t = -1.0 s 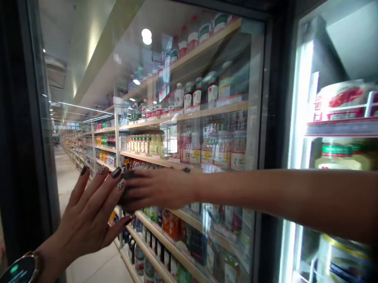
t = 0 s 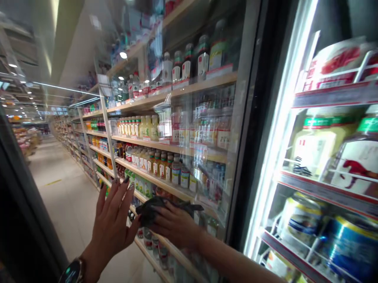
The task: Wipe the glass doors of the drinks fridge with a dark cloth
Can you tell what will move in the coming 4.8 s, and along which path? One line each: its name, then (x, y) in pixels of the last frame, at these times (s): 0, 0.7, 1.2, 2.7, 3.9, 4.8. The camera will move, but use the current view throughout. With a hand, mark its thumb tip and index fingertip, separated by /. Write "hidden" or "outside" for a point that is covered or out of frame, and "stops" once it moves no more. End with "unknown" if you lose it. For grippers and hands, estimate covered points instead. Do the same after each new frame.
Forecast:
dark cleaning cloth: (185, 193) (221, 190) (189, 176) (119, 217) (206, 258) (173, 185)
glass fridge door: (136, 169) (141, 169) (143, 170) (149, 168) (177, 173) (160, 173)
left hand: (137, 211)/(132, 191) (132, 226)/(137, 211) (130, 233)/(134, 216) (137, 221)/(126, 203) (205, 254)/(225, 254) (172, 191)/(188, 171)

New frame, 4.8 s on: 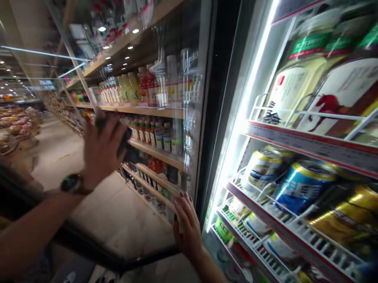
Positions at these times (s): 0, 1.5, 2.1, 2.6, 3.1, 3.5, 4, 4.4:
dark cleaning cloth: (117, 140) (61, 181) (119, 184) (141, 155) (116, 149) (81, 149) (96, 121) (92, 127)
glass fridge door: (121, 134) (122, 131) (119, 138) (110, 143) (110, 146) (117, 146) (124, 147) (114, 139)
left hand: (123, 148)/(128, 124) (79, 183)/(65, 170) (107, 181)/(125, 172) (128, 146)/(150, 134) (99, 136)/(117, 118) (68, 146)/(65, 115) (101, 129)/(87, 96) (105, 136)/(67, 97)
right hand: (179, 217)/(174, 203) (150, 183)/(151, 172) (169, 167)/(167, 153) (169, 170)/(167, 161) (171, 170)/(168, 160) (170, 171)/(167, 160) (167, 170)/(169, 158) (100, 141)/(79, 112)

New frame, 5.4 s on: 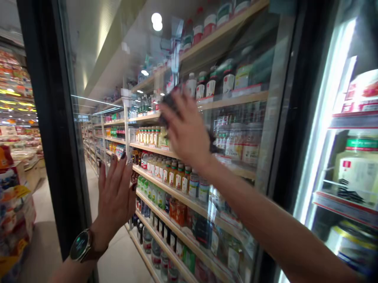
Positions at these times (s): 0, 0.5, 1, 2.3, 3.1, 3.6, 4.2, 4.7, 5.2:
dark cleaning cloth: (176, 110) (176, 156) (176, 217) (226, 234) (183, 254) outside hidden hidden hidden
glass fridge door: (171, 173) (166, 168) (170, 165) (170, 173) hidden hidden hidden hidden outside
left hand: (131, 185)/(132, 165) (139, 212)/(144, 195) (148, 232)/(156, 215) unknown
right hand: (175, 128)/(170, 113) (183, 172)/(171, 160) (185, 228)/(174, 215) (216, 247)/(225, 228) (184, 271)/(183, 252) outside unknown

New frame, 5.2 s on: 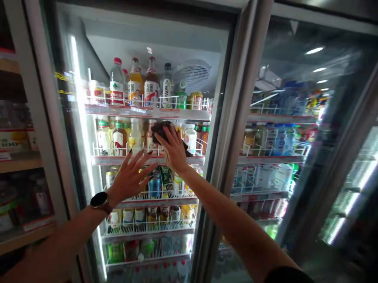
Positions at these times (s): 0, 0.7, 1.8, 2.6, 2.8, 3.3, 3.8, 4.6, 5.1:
dark cleaning cloth: (165, 134) (135, 160) (119, 154) (118, 152) (118, 154) (125, 179) (121, 170) hidden hidden
left hand: (149, 174)/(157, 161) (125, 179)/(135, 172) (118, 176)/(117, 163) (118, 180)/(118, 166) (117, 177)/(118, 164) (110, 198)/(121, 190) (113, 190)/(119, 181) unknown
right hand: (159, 157)/(148, 146) (147, 199)/(142, 188) (163, 243)/(160, 230) outside outside (159, 280)/(156, 265) outside (203, 205)/(223, 200) unknown

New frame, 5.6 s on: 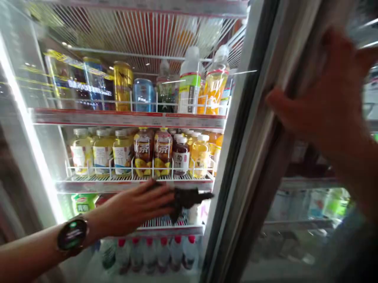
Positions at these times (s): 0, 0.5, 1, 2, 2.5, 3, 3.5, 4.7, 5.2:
dark cleaning cloth: (177, 200) (200, 146) (190, 109) (116, 164) (147, 108) (169, 212) (176, 227) (135, 203) (154, 161)
left hand: (144, 206)/(168, 205) (164, 162)/(180, 150) (96, 168)/(102, 148) (68, 189)/(66, 176) (74, 205)/(72, 192) (78, 206)/(74, 195) (99, 211)/(99, 199) (97, 210)/(99, 199) (97, 211)/(97, 201)

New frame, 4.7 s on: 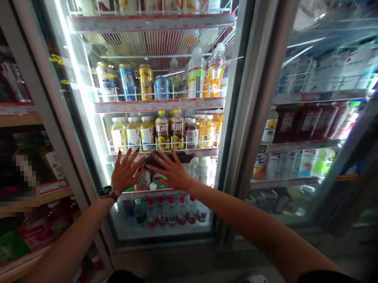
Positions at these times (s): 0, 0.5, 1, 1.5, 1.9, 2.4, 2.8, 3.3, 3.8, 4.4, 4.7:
dark cleaning cloth: (165, 161) (179, 127) (175, 138) (170, 182) (202, 144) (218, 117) (176, 187) (158, 188) (158, 133) (139, 115) (159, 189)
left hand: (140, 169)/(144, 157) (140, 169)/(143, 158) (139, 169)/(144, 158) (139, 169)/(144, 158) (139, 169)/(144, 159) (140, 169)/(145, 159) (145, 171)/(147, 158) (158, 186)/(167, 180) (156, 144)/(159, 125) (141, 131)/(143, 108) (152, 190)/(164, 185)
right hand: (159, 178)/(148, 167) (168, 144)/(158, 128) (172, 155)/(157, 149) (174, 187)/(159, 189) (194, 157)/(187, 144) (205, 133)/(202, 115) (175, 193)/(160, 191) (164, 192)/(154, 182) (192, 155)/(191, 137) (194, 156)/(193, 139) (195, 156)/(194, 139)

